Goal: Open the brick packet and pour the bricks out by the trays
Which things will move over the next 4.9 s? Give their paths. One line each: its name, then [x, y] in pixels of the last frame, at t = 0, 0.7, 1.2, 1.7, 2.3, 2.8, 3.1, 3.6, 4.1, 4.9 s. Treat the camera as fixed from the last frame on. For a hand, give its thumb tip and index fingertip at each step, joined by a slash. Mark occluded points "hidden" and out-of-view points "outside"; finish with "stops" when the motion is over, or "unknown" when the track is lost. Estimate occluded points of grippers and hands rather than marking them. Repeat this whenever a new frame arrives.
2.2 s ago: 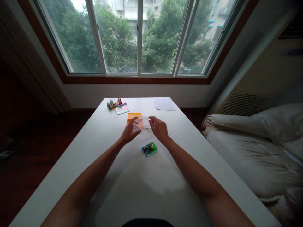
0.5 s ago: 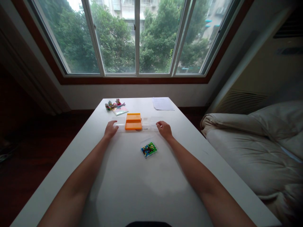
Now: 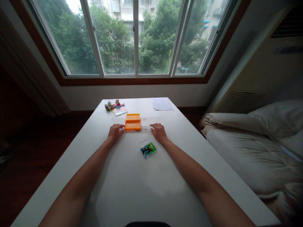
clear plastic brick case: [147, 148] [147, 148] [147, 148] [147, 148] [147, 148] [147, 148] [144, 139] [145, 133] [143, 132] [138, 133]
bunch of small colourful bricks: [148, 150] [148, 150] [148, 150] [148, 150] [148, 150] [148, 150] [144, 142] [146, 134] [144, 133] [140, 138]
left hand: [124, 130]/[125, 127] [125, 130]/[127, 129] [125, 130]/[127, 130] [124, 130]/[127, 126] [122, 130]/[124, 126] [130, 138]/[133, 139] [131, 138]/[135, 139] [138, 140]/[139, 138] [141, 143]/[141, 135] [142, 143]/[141, 131]
right hand: [152, 129]/[150, 126] [151, 128]/[149, 128] [152, 129]/[149, 128] [152, 129]/[148, 125] [149, 130]/[145, 131] [146, 141]/[144, 139] [146, 135]/[145, 135] [148, 128]/[147, 126] [146, 129]/[144, 126] [144, 131]/[142, 125]

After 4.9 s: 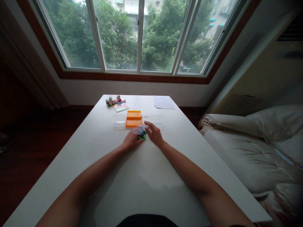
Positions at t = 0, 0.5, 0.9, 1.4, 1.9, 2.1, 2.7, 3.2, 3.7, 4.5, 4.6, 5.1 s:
clear plastic brick case: [140, 130] [138, 132] [141, 130] [141, 131] [161, 118] [175, 117] [173, 121] [167, 122] stops
right hand: [147, 128]/[144, 122] [144, 131]/[140, 127] [148, 128]/[144, 125] [147, 130]/[144, 126] [170, 116]/[168, 116] [180, 117]/[180, 119] [180, 122]/[181, 120] [174, 124]/[173, 123] stops

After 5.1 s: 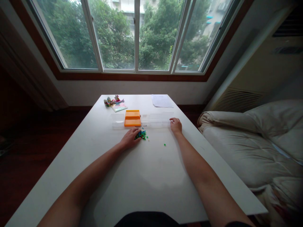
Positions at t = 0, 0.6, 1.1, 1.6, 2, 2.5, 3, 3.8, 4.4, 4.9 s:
single small green brick: [165, 145] [165, 145] [158, 138] [152, 132] hidden hidden hidden hidden hidden hidden
left hand: [141, 139]/[143, 131] [145, 143]/[149, 135] [167, 160]/[171, 148] [148, 142]/[150, 133] [135, 135]/[137, 129] [132, 135]/[134, 131] [131, 134]/[134, 130] [132, 138]/[135, 131] stops
right hand: [172, 122]/[170, 120] [173, 120]/[171, 119] [174, 120]/[173, 119] [164, 119]/[162, 118] [148, 129]/[146, 128] [138, 133]/[139, 129] [144, 128]/[142, 128] [149, 129]/[145, 128] [148, 131]/[144, 129] [144, 132]/[140, 129]

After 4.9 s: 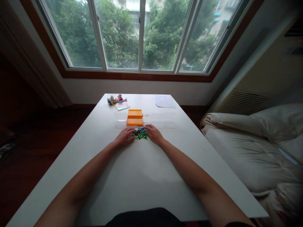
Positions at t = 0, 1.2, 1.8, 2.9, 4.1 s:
right hand: [146, 131]/[143, 128] [148, 131]/[143, 129] [140, 134]/[138, 130] [142, 130]/[139, 130] [145, 132]/[141, 130]

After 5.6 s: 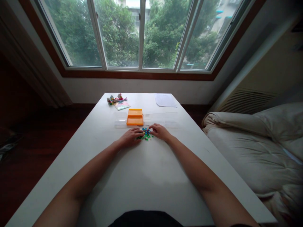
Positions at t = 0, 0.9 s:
left hand: [141, 140]/[146, 136] [151, 148]/[156, 142]
right hand: [150, 132]/[149, 129] [153, 127]/[151, 127]

